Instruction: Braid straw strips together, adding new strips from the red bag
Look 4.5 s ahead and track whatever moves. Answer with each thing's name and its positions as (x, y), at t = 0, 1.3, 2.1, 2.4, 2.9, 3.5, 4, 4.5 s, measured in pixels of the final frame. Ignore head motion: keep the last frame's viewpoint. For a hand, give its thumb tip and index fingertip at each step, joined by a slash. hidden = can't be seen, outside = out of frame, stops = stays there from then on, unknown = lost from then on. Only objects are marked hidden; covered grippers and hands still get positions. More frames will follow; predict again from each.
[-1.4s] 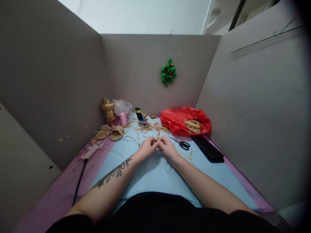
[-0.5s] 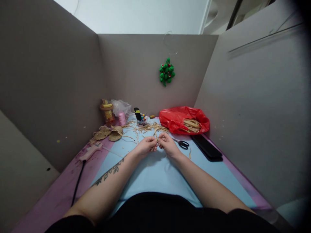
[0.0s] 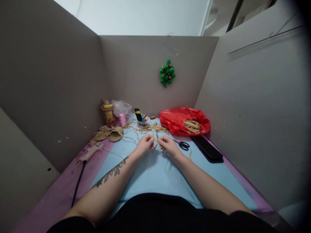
left hand: (154, 139)/(153, 142) (156, 141)/(154, 143) (157, 143)/(157, 145) (158, 144)/(158, 147) (157, 145)/(157, 145) (159, 145)/(162, 146) (157, 144)/(159, 143) (160, 144)/(159, 144)

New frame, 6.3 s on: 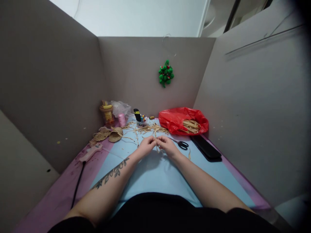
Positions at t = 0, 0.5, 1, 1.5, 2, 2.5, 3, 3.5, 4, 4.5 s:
right hand: (156, 141)/(157, 142) (155, 143)/(158, 145) (152, 147)/(153, 150) (154, 141)/(156, 141) (155, 141)/(157, 144) (157, 140)/(160, 143) (158, 140)/(160, 142) (155, 143)/(158, 143) (157, 144)/(158, 141) (157, 145)/(159, 141)

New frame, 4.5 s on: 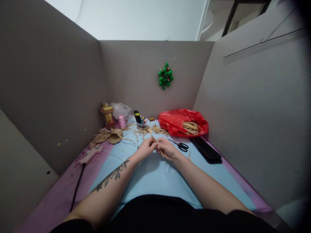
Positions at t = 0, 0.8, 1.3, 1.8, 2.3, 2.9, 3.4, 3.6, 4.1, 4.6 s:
left hand: (157, 144)/(156, 146) (155, 143)/(154, 146) (155, 140)/(152, 144) (156, 142)/(153, 145) (154, 139)/(151, 141) (155, 141)/(152, 144) (154, 144)/(152, 147) (153, 143)/(152, 146) (152, 142)/(151, 144) (153, 141)/(150, 143)
right hand: (157, 147)/(159, 143) (157, 147)/(158, 142) (157, 141)/(158, 143) (156, 145)/(158, 147) (155, 146)/(157, 142) (156, 144)/(157, 145) (158, 146)/(158, 148) (159, 144)/(159, 146) (154, 146)/(154, 147) (152, 148)/(148, 147)

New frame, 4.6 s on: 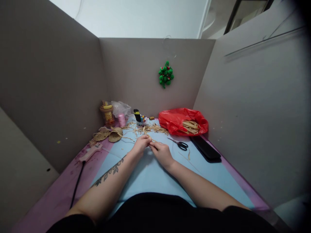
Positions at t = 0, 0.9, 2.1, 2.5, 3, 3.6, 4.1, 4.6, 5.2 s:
left hand: (153, 140)/(150, 141) (157, 142)/(154, 144) (156, 144)/(154, 147) (156, 144)/(154, 147) (157, 141)/(153, 145) (154, 140)/(152, 143) (154, 138)/(151, 142) (156, 141)/(153, 145) (156, 141)/(154, 145)
right hand: (151, 147)/(148, 145) (154, 143)/(157, 145) (156, 143)/(158, 146) (156, 143)/(158, 145) (155, 142)/(159, 143) (152, 147)/(157, 144) (157, 142)/(159, 144) stops

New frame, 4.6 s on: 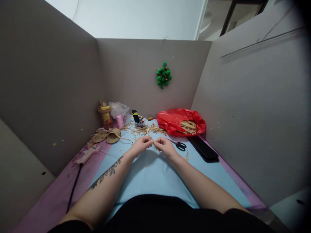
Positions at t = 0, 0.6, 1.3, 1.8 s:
right hand: (153, 143)/(156, 145) (154, 143)/(156, 145) (171, 127)/(170, 128) (187, 126)/(187, 125)

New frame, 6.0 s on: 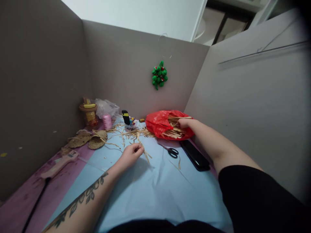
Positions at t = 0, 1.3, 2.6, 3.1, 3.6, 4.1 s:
right hand: (178, 128)/(177, 127) (173, 137)/(173, 135) (167, 132)/(167, 133) (173, 122)/(174, 126) (162, 127)/(164, 130) (171, 120)/(171, 121)

